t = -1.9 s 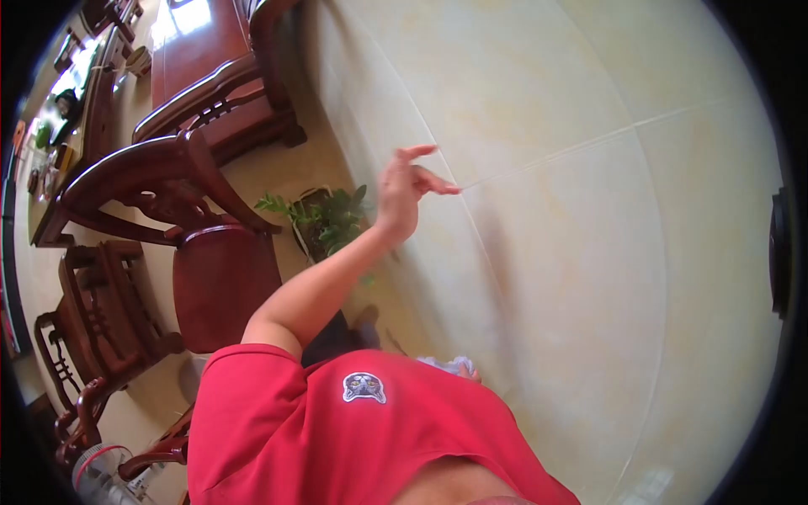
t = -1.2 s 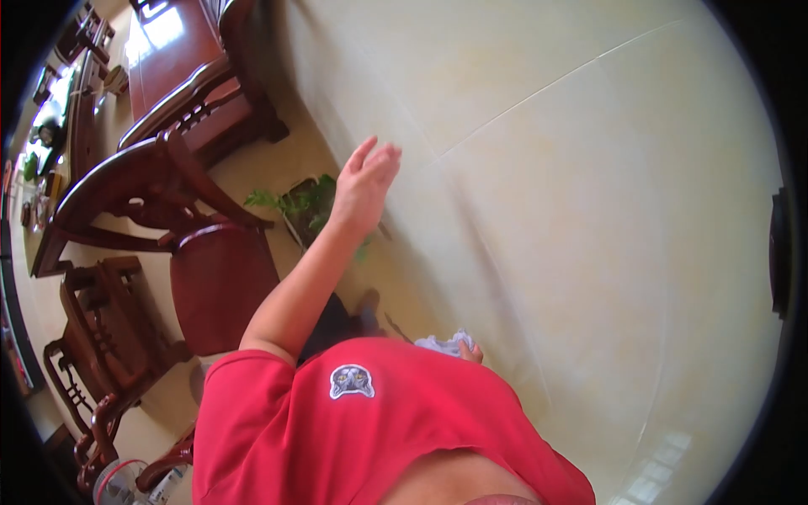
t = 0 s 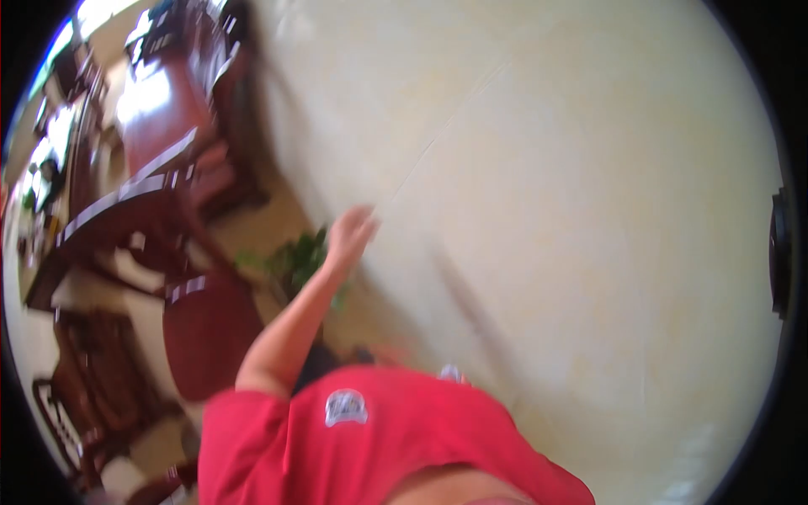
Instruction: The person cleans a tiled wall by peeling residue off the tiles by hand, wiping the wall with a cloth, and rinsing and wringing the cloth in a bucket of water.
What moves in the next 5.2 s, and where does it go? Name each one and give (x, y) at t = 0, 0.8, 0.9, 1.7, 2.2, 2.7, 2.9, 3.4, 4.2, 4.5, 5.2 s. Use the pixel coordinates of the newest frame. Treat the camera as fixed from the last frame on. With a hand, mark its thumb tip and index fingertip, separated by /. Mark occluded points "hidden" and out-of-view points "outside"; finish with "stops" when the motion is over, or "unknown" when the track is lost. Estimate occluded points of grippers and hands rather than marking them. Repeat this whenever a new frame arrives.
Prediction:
light purple cloth: (451, 374) (452, 370) (451, 372) (410, 316) (363, 302) (367, 326) (378, 336) (386, 327) stops
left hand: (371, 223)/(371, 211) (400, 228)/(403, 215) (410, 232)/(414, 220) (413, 333)/(400, 308) (371, 315)/(370, 307) (331, 274)/(332, 277) (339, 231)/(343, 233) (345, 218)/(347, 222) stops
right hand: (446, 367)/(448, 370) (445, 369)/(449, 374) (445, 370)/(449, 374) (423, 301)/(417, 300) (370, 315)/(374, 299) (368, 326)/(370, 314) (378, 333)/(382, 322) (389, 326)/(391, 315) stops

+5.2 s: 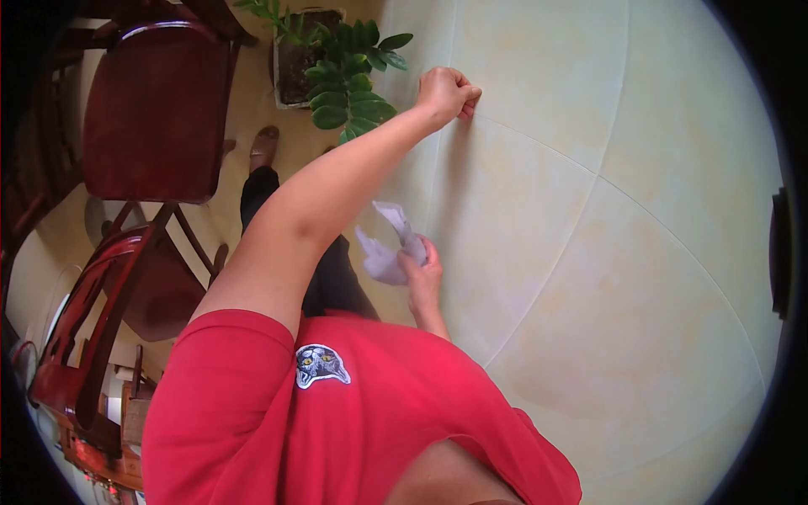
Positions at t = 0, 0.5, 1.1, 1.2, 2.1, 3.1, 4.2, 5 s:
light purple cloth: (395, 249) (396, 245) (395, 247) (397, 245) (469, 27) outside outside hidden
left hand: (476, 92)/(471, 99) (470, 92)/(466, 99) (457, 87)/(453, 93) (451, 89)/(447, 93) (354, 148)/(356, 136) (217, 90)/(221, 85) (223, 88)/(229, 76) (245, 7)/outside
right hand: (402, 255)/(415, 236) (403, 252)/(414, 232) (404, 252)/(416, 234) (407, 249)/(420, 230) (496, 7)/outside outside outside outside

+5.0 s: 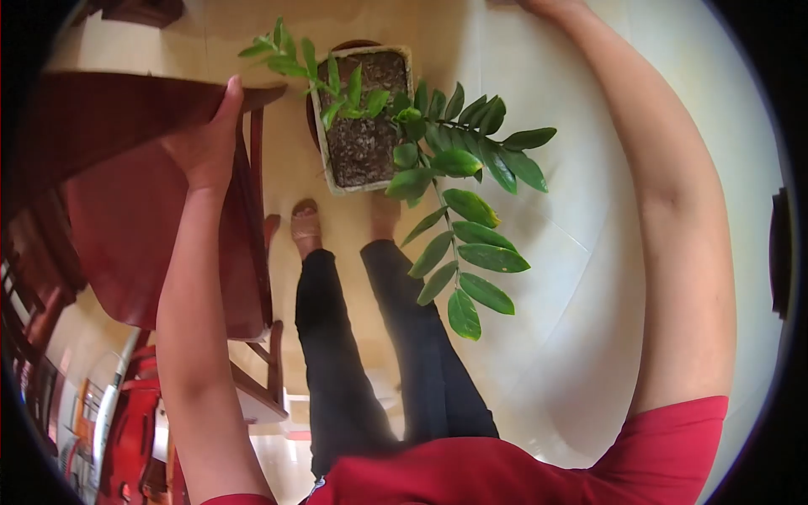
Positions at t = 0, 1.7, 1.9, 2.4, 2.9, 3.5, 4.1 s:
light purple cloth: hidden hidden (436, 16) hidden hidden hidden (456, 89)
left hand: (255, 73)/(181, 62) (159, 61)/(152, 34) (163, 60)/(155, 33) (171, 62)/(165, 33) (168, 60)/(165, 34) (177, 54)/(161, 24) (179, 53)/(165, 26)
right hand: outside outside (446, 31)/(444, 25) (450, 140)/(453, 137) outside (463, 130)/(449, 136) (460, 100)/(463, 96)

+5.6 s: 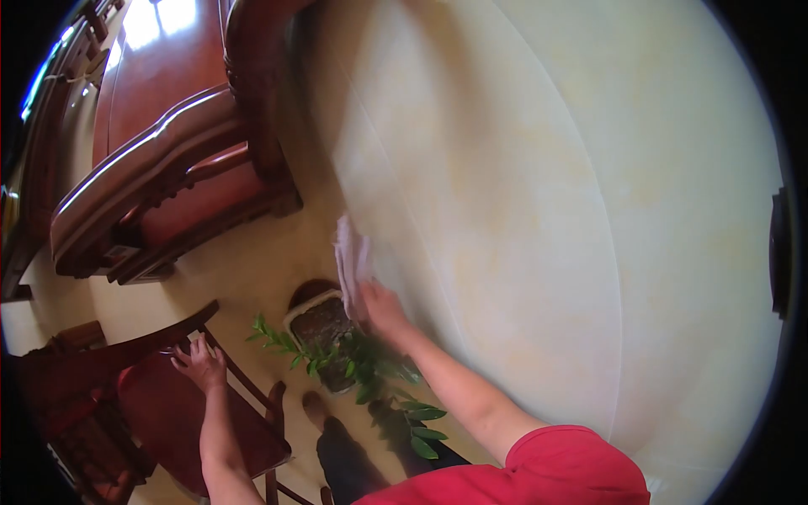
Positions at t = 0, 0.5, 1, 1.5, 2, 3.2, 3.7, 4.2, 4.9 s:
light purple cloth: (352, 264) (413, 165) (342, 42) (378, 268) (377, 327) (394, 327) hidden hidden hidden
right hand: (364, 282)/(364, 290) (485, 170)/(477, 153) (350, 57)/(341, 42) (390, 285)/(385, 278) (400, 305)/(395, 294) (406, 339)/(402, 334) unknown

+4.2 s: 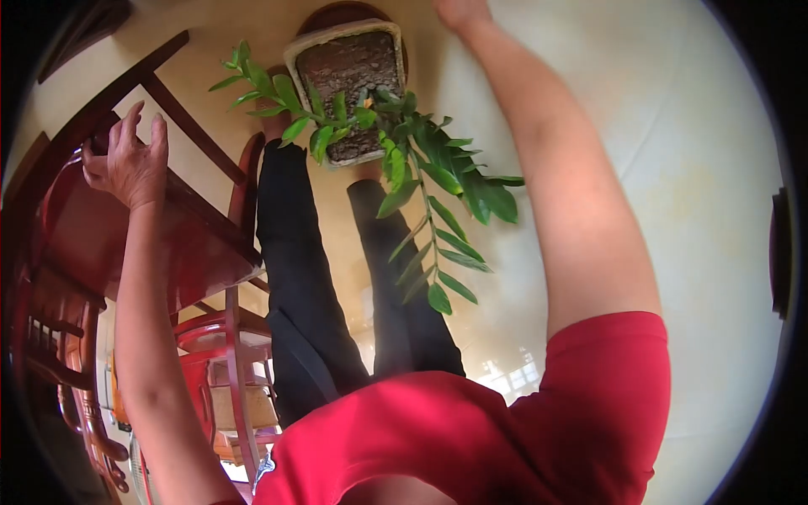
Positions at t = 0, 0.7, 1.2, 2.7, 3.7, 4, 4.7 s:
left hand: (154, 119)/(140, 103) (148, 116)/(132, 101) (149, 108)/(140, 121) (345, 302)/(339, 295) unknown
right hand: (442, 0)/outside (435, 107)/(436, 102) (439, 121)/(439, 114) (455, 222)/(448, 211) unknown

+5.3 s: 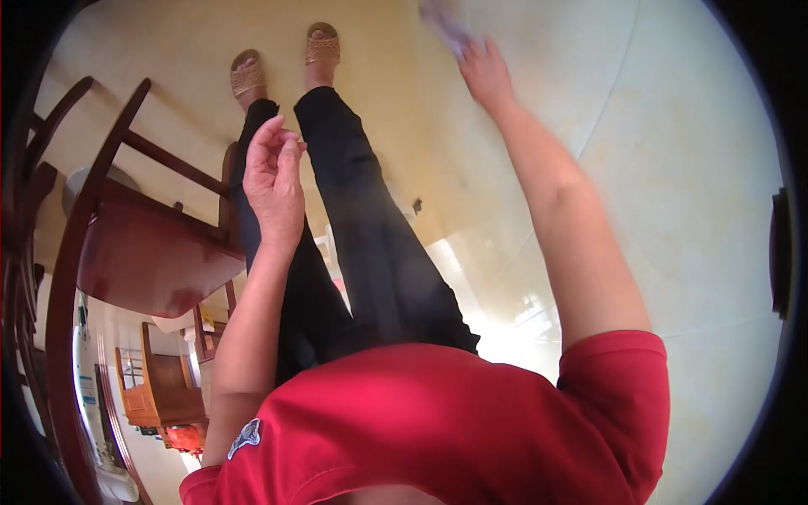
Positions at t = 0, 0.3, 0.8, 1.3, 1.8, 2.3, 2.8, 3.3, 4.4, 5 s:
light purple cloth: (448, 30) (493, 194) (452, 139) (599, 112) (524, 125) outside (528, 113) (519, 120) (555, 144) (507, 149)
left hand: (289, 140)/(282, 117) (242, 184)/(233, 161) (292, 212)/(284, 192) (320, 221)/(313, 202) (319, 223)/(315, 205) (318, 219)/(312, 201) (371, 176)/(363, 148) (505, 73)/(496, 57) (603, 67)/(604, 27) (566, 122)/(572, 97)
right hand: (469, 69)/(470, 61) (497, 204)/(496, 203) (472, 155)/(467, 139) (616, 167)/(611, 141) (545, 128)/(538, 114) (550, 9)/outside (563, 150)/(545, 108) (541, 152)/(534, 126) (576, 149)/(554, 120) (534, 176)/(516, 155)

